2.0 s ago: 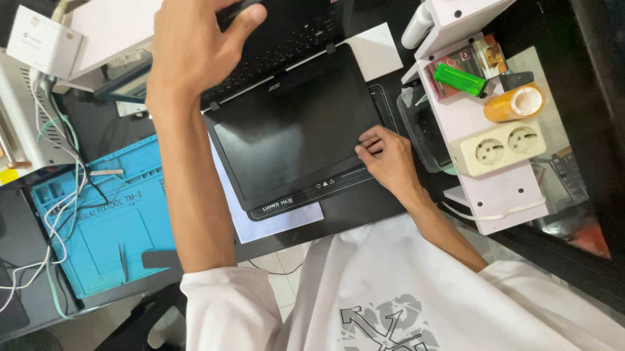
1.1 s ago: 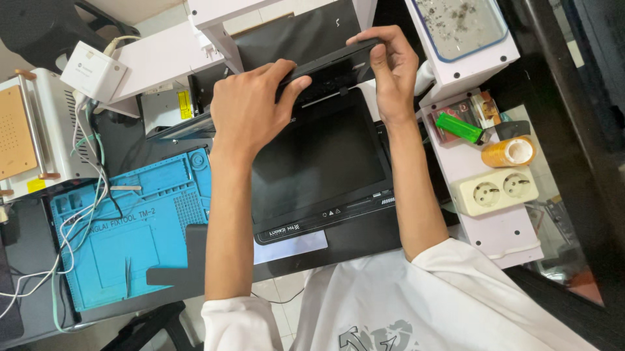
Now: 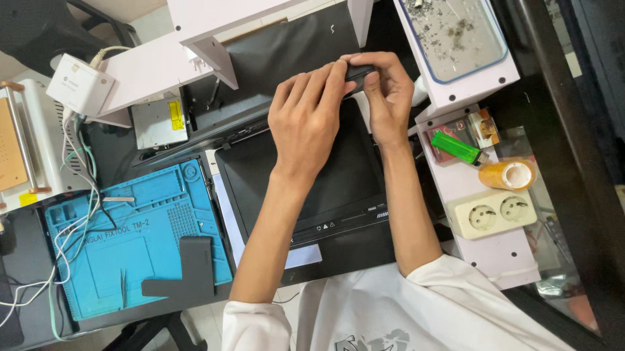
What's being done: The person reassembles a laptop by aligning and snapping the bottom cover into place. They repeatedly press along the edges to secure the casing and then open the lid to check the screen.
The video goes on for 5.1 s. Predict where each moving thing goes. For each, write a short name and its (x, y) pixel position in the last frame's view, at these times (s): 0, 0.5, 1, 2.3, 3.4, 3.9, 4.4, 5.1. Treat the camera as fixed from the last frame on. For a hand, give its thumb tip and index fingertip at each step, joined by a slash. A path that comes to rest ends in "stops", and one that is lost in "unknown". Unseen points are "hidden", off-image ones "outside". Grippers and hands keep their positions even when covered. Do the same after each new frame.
black Acer laptop: (293, 146) (301, 144) (283, 146) (284, 151) (284, 176) (292, 179) (294, 175) (303, 164)
left hand: (352, 78)/(341, 59) (313, 93)/(302, 76) (248, 117)/(240, 107) (191, 158)/(184, 147) (190, 234)/(183, 220) (235, 254)/(225, 242) (248, 246)/(237, 237) (247, 213)/(234, 206)
right hand: (367, 74)/(357, 62) (369, 75)/(360, 64) (372, 75)/(363, 62) (353, 85)/(356, 81) (391, 165)/(376, 146) (389, 193)/(382, 163) (367, 194)/(380, 165) (373, 180)/(389, 158)

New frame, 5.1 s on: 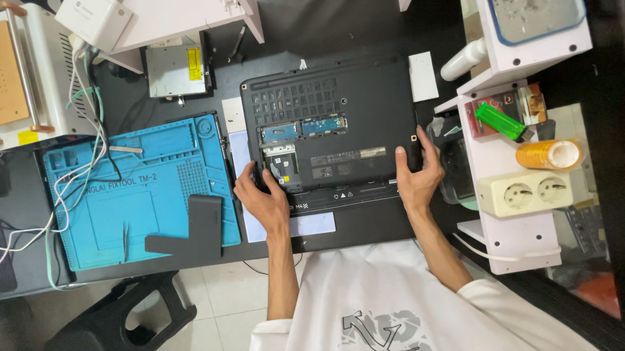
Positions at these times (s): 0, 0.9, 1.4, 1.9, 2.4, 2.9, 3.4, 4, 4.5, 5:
black Acer laptop: (330, 127) (327, 124) (330, 132) (325, 140) (326, 139) (325, 142) (326, 138) (330, 166) stops
white rectangular block: (422, 77) (422, 77) (422, 77) (422, 77) (374, 71) (384, 69) (404, 68) (404, 68) (365, 85) (358, 88)
left hand: (266, 172)/(253, 164) (265, 170)/(253, 162) (266, 183)/(254, 176) (271, 187)/(258, 184) (270, 188)/(257, 185) (269, 186)/(256, 183) (268, 174)/(252, 172) (270, 201)/(254, 198) (276, 121)/(262, 105) (279, 118)/(267, 102)
right hand: (400, 151)/(419, 129) (399, 147)/(416, 126) (400, 159)/(416, 141) (367, 85)/(376, 65) (371, 65)/(378, 65) (366, 74)/(383, 64) (373, 103)/(401, 70) (392, 133)/(409, 104) (365, 94)/(399, 56) (358, 92)/(388, 52)

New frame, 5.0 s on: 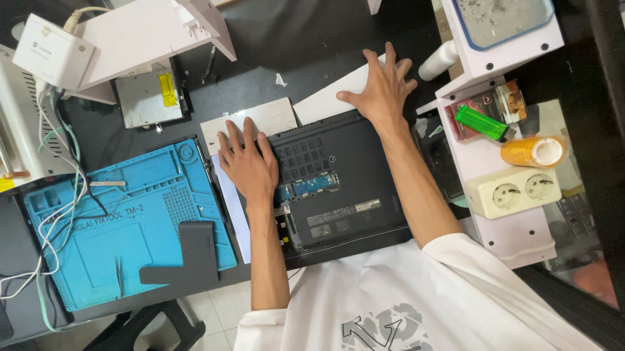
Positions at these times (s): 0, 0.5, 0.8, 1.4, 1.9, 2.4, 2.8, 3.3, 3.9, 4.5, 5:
black Acer laptop: (317, 182) (320, 183) (319, 184) (324, 184) (324, 188) (326, 188) (327, 188) (326, 189) (325, 189) (328, 189) (322, 189)
white rectangular block: (340, 96) (344, 96) (345, 96) (357, 95) (357, 95) (348, 98) (349, 97) (344, 93) (343, 98) (350, 96) (388, 85)
left hand: (262, 136)/(248, 120) (262, 139)/(247, 126) (262, 141)/(246, 129) (244, 158)/(230, 145) (243, 159)/(234, 151) (243, 157)/(234, 152) (244, 157)/(234, 151) (244, 158)/(235, 152) (244, 158)/(235, 153) (248, 171)/(231, 161) (254, 207)/(237, 205)
right hand: (341, 99)/(367, 56) (355, 100)/(376, 68) (360, 101)/(382, 68) (364, 140)/(381, 102) (363, 145)/(376, 109) (390, 112)/(367, 72) (401, 114)/(367, 67) (398, 108)/(368, 65) (398, 113)/(367, 71) (386, 120)/(388, 80) (375, 168)/(398, 133)

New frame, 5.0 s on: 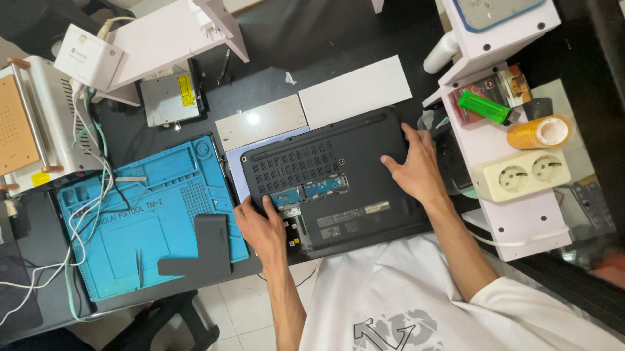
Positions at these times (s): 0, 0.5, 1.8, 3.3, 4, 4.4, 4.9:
black Acer laptop: (332, 180) (322, 141) (314, 116) (310, 114) stops
black L-shaped cover panel: (208, 255) (208, 255) (208, 255) (208, 255) (206, 237) (206, 228) (293, 154)
left hand: (266, 198)/(250, 196) (254, 167)/(240, 168) (262, 191)/(256, 177) (263, 187)/(261, 179) (232, 221)/(195, 221) (244, 220)/(199, 208) (301, 167)/(274, 135)
right hand: (384, 159)/(406, 124) (383, 116)/(396, 80) (392, 154)/(400, 132) (386, 148)/(396, 124) (405, 151)/(384, 139) (367, 151)/(359, 147) (335, 159)/(329, 145)

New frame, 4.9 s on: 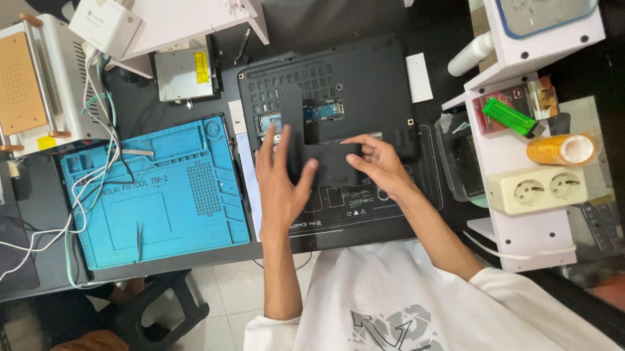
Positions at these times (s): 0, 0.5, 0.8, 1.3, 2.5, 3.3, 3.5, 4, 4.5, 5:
black L-shaped cover panel: (308, 151) (281, 134) (279, 124) (283, 120) (290, 119) (302, 113) (303, 113) (301, 116) (293, 117) (293, 118)
left hand: (313, 164)/(289, 130) (250, 134)/(249, 116) (250, 119)/(249, 102) (256, 116)/(254, 101) (269, 116)/(262, 110) (281, 117)/(270, 110) (278, 119)/(270, 110) (286, 128)/(277, 107) (287, 130)/(275, 105) (282, 130)/(273, 110)
right hand: (347, 159)/(342, 144) (333, 150)/(336, 141) (345, 117)/(347, 94) (337, 114)/(338, 91) (334, 119)/(337, 95) (335, 118)/(338, 96) (336, 118)/(338, 98) (337, 114)/(336, 99) (305, 142)/(299, 109) (303, 143)/(297, 110)

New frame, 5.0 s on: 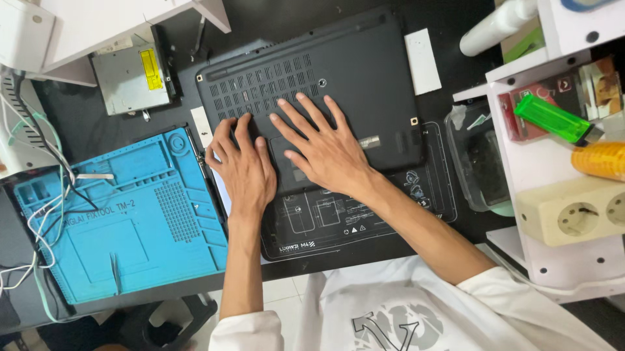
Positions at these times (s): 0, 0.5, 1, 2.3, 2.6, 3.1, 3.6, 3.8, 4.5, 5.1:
black L-shaped cover panel: (269, 132) (263, 140) (266, 140) (267, 140) (266, 136) (267, 133) (266, 134) (266, 137) (274, 140) (280, 142)
left hand: (261, 142)/(246, 117) (253, 131)/(242, 122) (256, 134)/(241, 115) (272, 159)/(253, 126) (272, 158)/(256, 124) (275, 156)/(261, 122) (274, 155)/(242, 124) (273, 157)/(247, 125) (287, 155)/(273, 120) (289, 157)/(262, 123)
right hand: (287, 157)/(275, 117) (288, 162)/(275, 120) (286, 161)/(275, 120) (278, 161)/(270, 124) (279, 160)/(270, 123) (280, 157)/(272, 120) (281, 155)/(277, 116) (281, 158)/(277, 118) (290, 156)/(284, 117) (299, 161)/(311, 111)

